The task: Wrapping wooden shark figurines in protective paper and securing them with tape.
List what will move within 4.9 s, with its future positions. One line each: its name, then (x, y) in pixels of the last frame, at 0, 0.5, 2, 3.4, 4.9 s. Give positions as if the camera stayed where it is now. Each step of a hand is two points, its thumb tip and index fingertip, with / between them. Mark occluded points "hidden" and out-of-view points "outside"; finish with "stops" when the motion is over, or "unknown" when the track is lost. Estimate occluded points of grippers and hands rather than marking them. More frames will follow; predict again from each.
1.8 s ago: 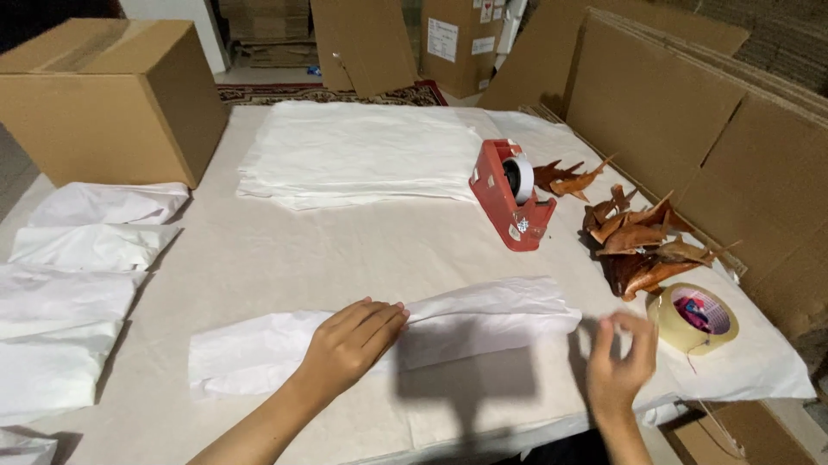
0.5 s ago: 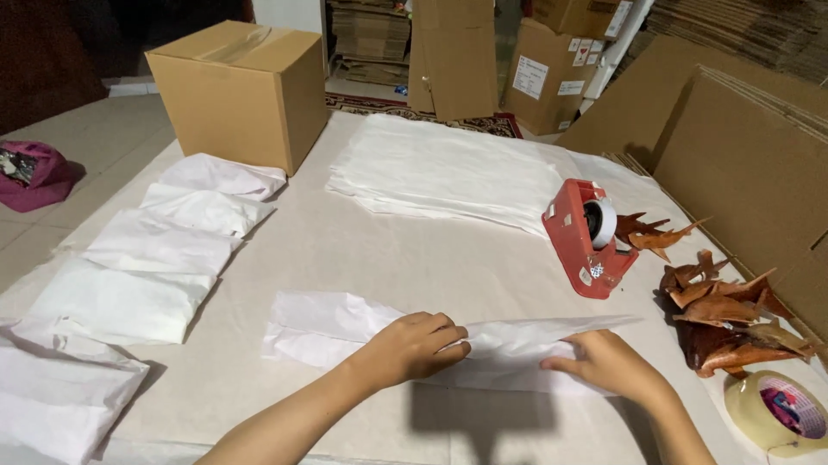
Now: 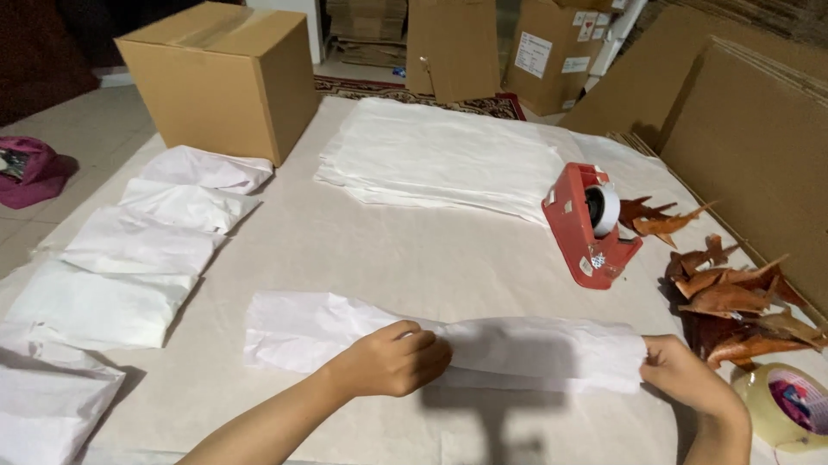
white paper-wrapped figurine bundle: (446, 346) (440, 347) (435, 342) (446, 341) (458, 325)
left hand: (439, 346)/(428, 359) (445, 366)/(437, 375) (308, 325)/(267, 294) (439, 348)/(424, 326) (434, 323)/(461, 329)
right hand: (638, 373)/(616, 373) (654, 319)/(646, 297) (465, 347)/(471, 330) (618, 356)/(624, 367) (493, 396)/(457, 399)

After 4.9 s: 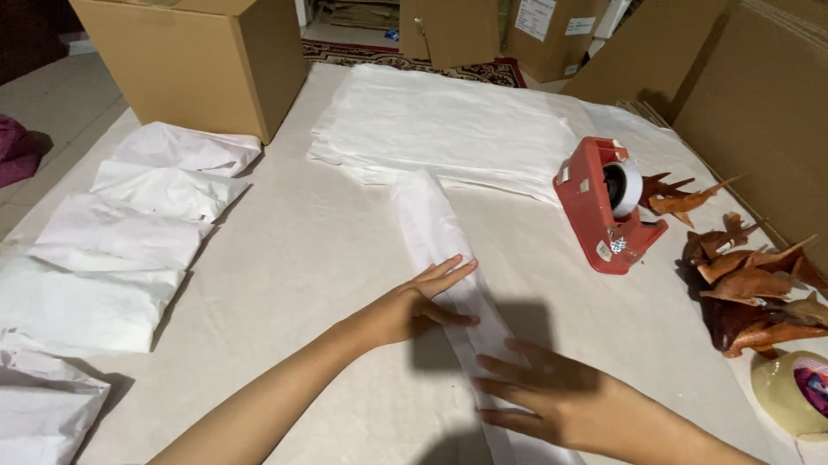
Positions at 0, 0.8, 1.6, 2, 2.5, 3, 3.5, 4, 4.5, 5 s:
white paper-wrapped figurine bundle: (474, 323) (476, 322) (488, 325) (497, 331) (494, 332) (496, 334) (505, 327) (503, 325) (498, 319) (491, 318)
left hand: (445, 318)/(476, 325) (449, 320)/(478, 318) (482, 423)/(494, 367) (472, 414)/(491, 401) (481, 415)/(503, 411) (491, 453)/(518, 427) (498, 409)/(513, 344) (480, 393)/(508, 343) (486, 396)/(502, 337) (454, 432)/(503, 321)
right hand: (517, 404)/(477, 408) (511, 427)/(486, 404) (544, 447)/(499, 374) (527, 438)/(509, 391) (536, 450)/(498, 408) (536, 460)/(497, 414) (534, 421)/(504, 391) (610, 381)/(608, 391) (513, 343)/(508, 324) (508, 364)/(483, 298)

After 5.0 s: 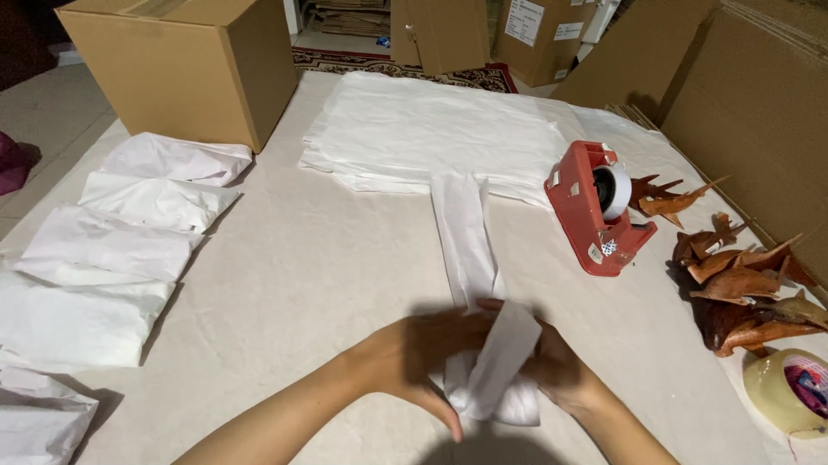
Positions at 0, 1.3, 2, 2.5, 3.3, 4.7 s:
white paper-wrapped figurine bundle: (486, 323) (490, 307) (480, 314) (474, 312) (482, 313) (514, 309)
left hand: (451, 439)/(498, 326) (446, 324)/(459, 286) (462, 337)/(466, 293) (464, 323)/(462, 298) (453, 298)/(467, 307) (498, 369)/(506, 315)
right hand: (504, 368)/(478, 303) (483, 347)/(525, 284) (485, 352)/(488, 314) (470, 364)/(502, 289) (475, 346)/(502, 317) (528, 259)/(568, 238)

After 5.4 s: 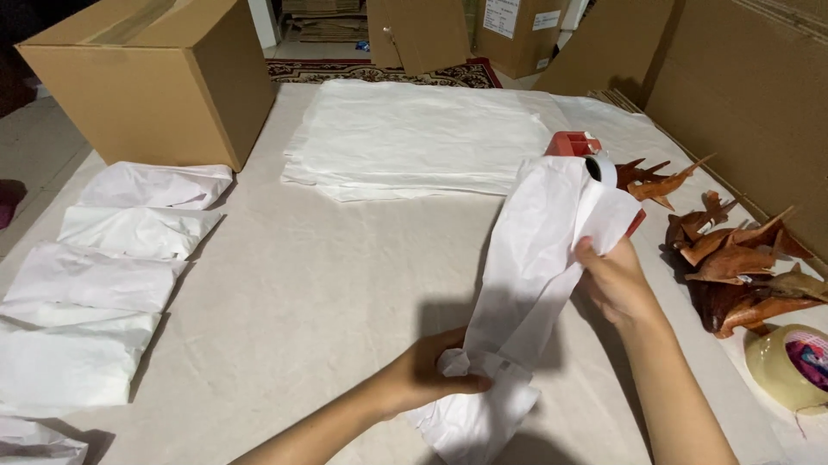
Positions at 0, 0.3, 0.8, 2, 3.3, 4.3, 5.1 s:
white paper-wrapped figurine bundle: (516, 323) (518, 321) (496, 322) (433, 348) (476, 321) (449, 337) (430, 304)
left hand: (490, 387)/(501, 348) (491, 392)/(502, 335) (488, 375)/(492, 340) (416, 374)/(415, 366) (456, 357)/(467, 319) (442, 329)/(452, 326) (424, 299)/(437, 286)
right hand: (582, 239)/(577, 210) (575, 236)/(594, 208) (630, 174)/(642, 150) (537, 253)/(546, 241) (506, 255)/(500, 241) (518, 305)/(473, 288) (447, 372)/(429, 295)

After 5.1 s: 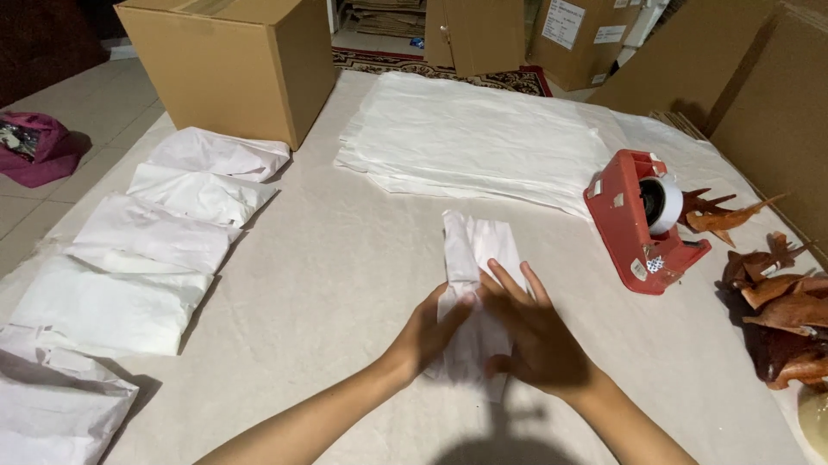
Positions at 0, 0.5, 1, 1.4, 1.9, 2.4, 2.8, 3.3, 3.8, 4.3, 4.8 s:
white paper-wrapped figurine bundle: (476, 300) (475, 308) (474, 308) (464, 295) (462, 292) (462, 292) (455, 288) (452, 290) (454, 292) (452, 292) (459, 295)
left hand: (473, 293)/(483, 283) (470, 287)/(479, 289) (477, 290)/(483, 286) (454, 277)/(444, 272) (457, 277)/(456, 275) (459, 276)/(459, 274) (452, 272)/(450, 271) (451, 273)/(435, 274) (454, 275)/(438, 271) (452, 275)/(439, 274) (461, 277)/(443, 276)
right hand: (486, 369)/(478, 290) (461, 380)/(471, 290) (450, 383)/(471, 297) (519, 315)/(512, 273) (696, 221)/(673, 229) (690, 212)/(690, 217) (702, 236)/(700, 242) (688, 237)/(686, 243) (685, 251)/(680, 256) (730, 245)/(667, 268) (735, 250)/(655, 275)

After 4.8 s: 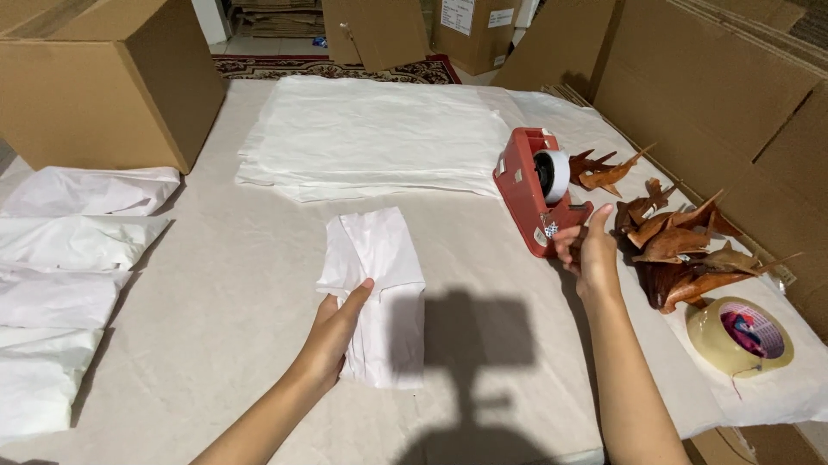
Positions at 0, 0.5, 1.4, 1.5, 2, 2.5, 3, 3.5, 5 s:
white paper-wrapped figurine bundle: (376, 296) (378, 296) (380, 298) (380, 299) (376, 294) (341, 273) (328, 272) (314, 260) (342, 255)
strip of clear tape: hidden (576, 213) (574, 217) (573, 217) (559, 235) (485, 242) (351, 268) (347, 263) (358, 274)
left hand: (370, 279)/(360, 279) (370, 281)/(367, 280) (373, 284)/(363, 281) (374, 285)/(364, 280) (372, 273)/(364, 277) (330, 244)/(312, 255) (328, 274)/(322, 241) (319, 256)/(277, 228) (348, 271)/(337, 267)
right hand: (612, 204)/(555, 238) (582, 205)/(570, 219) (581, 213)/(568, 226) (580, 215)/(568, 226) (571, 226)/(560, 237) (496, 241)/(487, 245) (367, 264)/(348, 263) (367, 288)/(344, 230) (360, 270)/(357, 287)

